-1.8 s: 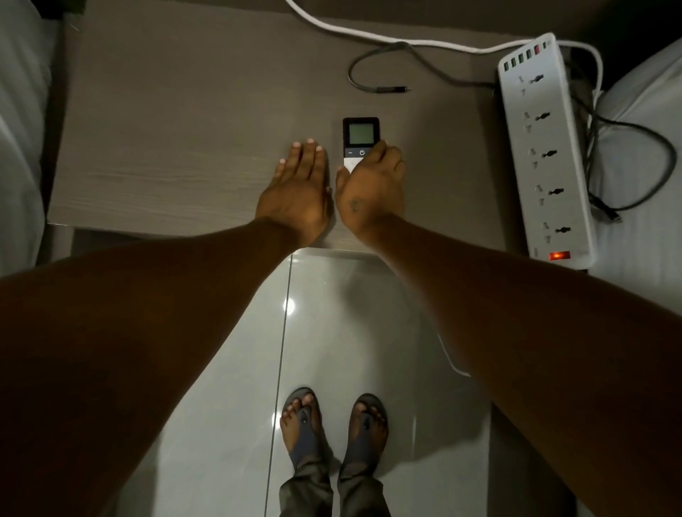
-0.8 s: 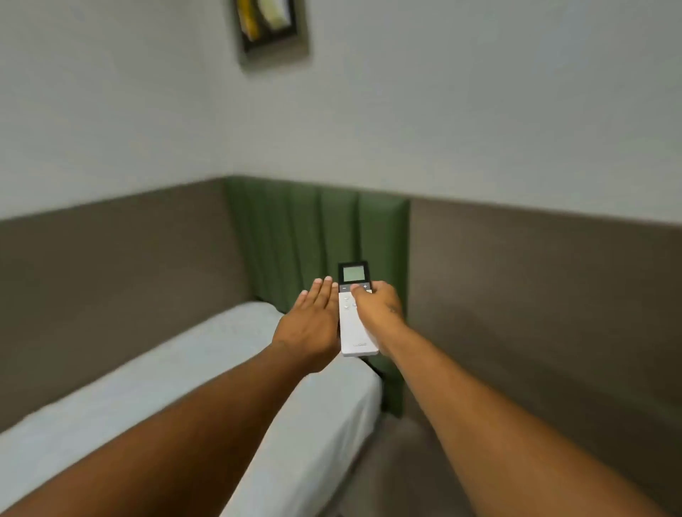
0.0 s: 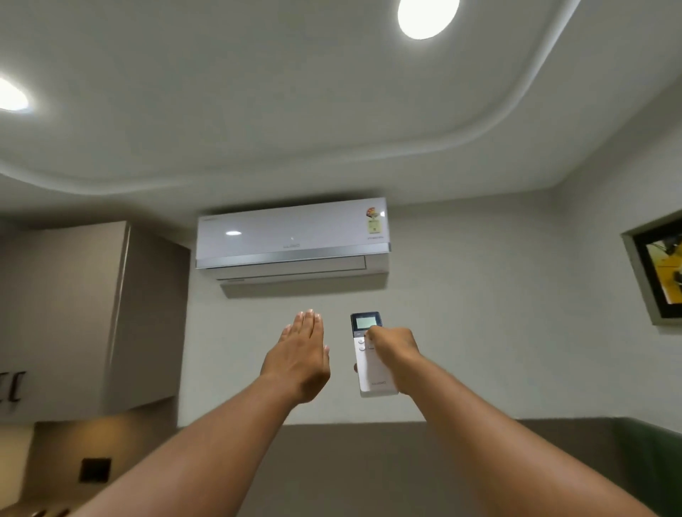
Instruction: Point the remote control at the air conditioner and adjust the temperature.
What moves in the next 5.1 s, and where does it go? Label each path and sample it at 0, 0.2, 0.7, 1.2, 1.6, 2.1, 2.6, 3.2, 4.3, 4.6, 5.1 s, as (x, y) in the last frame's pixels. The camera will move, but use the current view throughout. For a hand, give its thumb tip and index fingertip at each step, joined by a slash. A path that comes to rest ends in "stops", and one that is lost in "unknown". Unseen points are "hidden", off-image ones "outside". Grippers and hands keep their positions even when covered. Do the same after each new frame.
white and black air conditioner remote: (372, 354) (348, 354) (323, 352) (326, 351) (316, 352) (315, 355) (317, 355) (316, 346) (322, 349) stops
left hand: (325, 341)/(315, 309) (302, 349)/(294, 317) (284, 352)/(277, 324) (291, 347)/(284, 319) (284, 346)/(278, 316) (281, 353)/(275, 322) (280, 353)/(274, 322) (278, 348)/(273, 317) (285, 347)/(279, 317) stops
right hand: (371, 344)/(365, 347) (344, 344)/(342, 345) (320, 345)/(318, 345) (321, 341)/(322, 342) (311, 345)/(315, 341) (311, 348)/(314, 345) (312, 348)/(317, 345) (310, 339)/(315, 336) (318, 343)/(321, 342) stops

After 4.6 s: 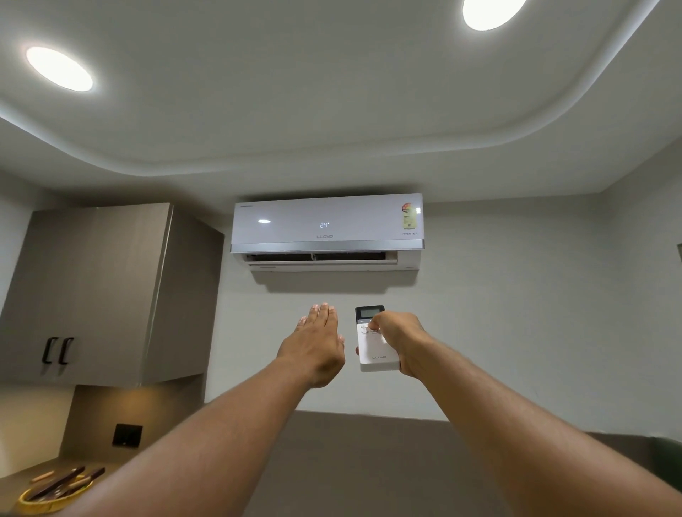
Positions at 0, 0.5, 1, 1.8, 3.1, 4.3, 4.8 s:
white and black air conditioner remote: (375, 338) (378, 337) (383, 339) (380, 342) (375, 342) (370, 338) (475, 353)
left hand: (339, 333)/(331, 303) (340, 333)/(332, 303) (344, 331)/(336, 302) (340, 330)/(331, 300) (332, 330)/(324, 302) (326, 329)/(317, 302) (431, 343)/(414, 318)
right hand: (372, 331)/(374, 331) (376, 330)/(377, 330) (382, 331)/(383, 331) (379, 336)/(379, 336) (375, 337)/(374, 337) (343, 328)/(362, 330) (447, 344)/(463, 344)

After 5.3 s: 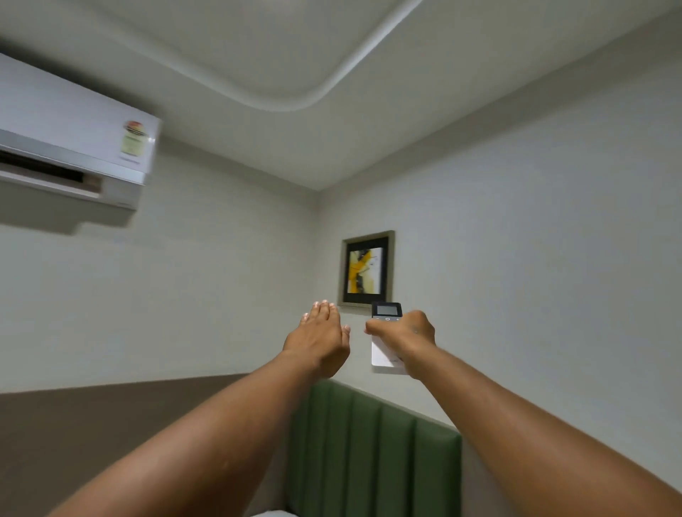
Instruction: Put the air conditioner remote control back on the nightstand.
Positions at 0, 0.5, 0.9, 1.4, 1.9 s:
white and black air conditioner remote: (389, 337) (621, 364) outside outside outside
left hand: (353, 322)/(338, 299) (538, 337)/(518, 313) (648, 353)/(620, 324) (664, 383)/(638, 351) outside
right hand: (370, 323)/(393, 325) (583, 346)/(615, 350) outside outside outside

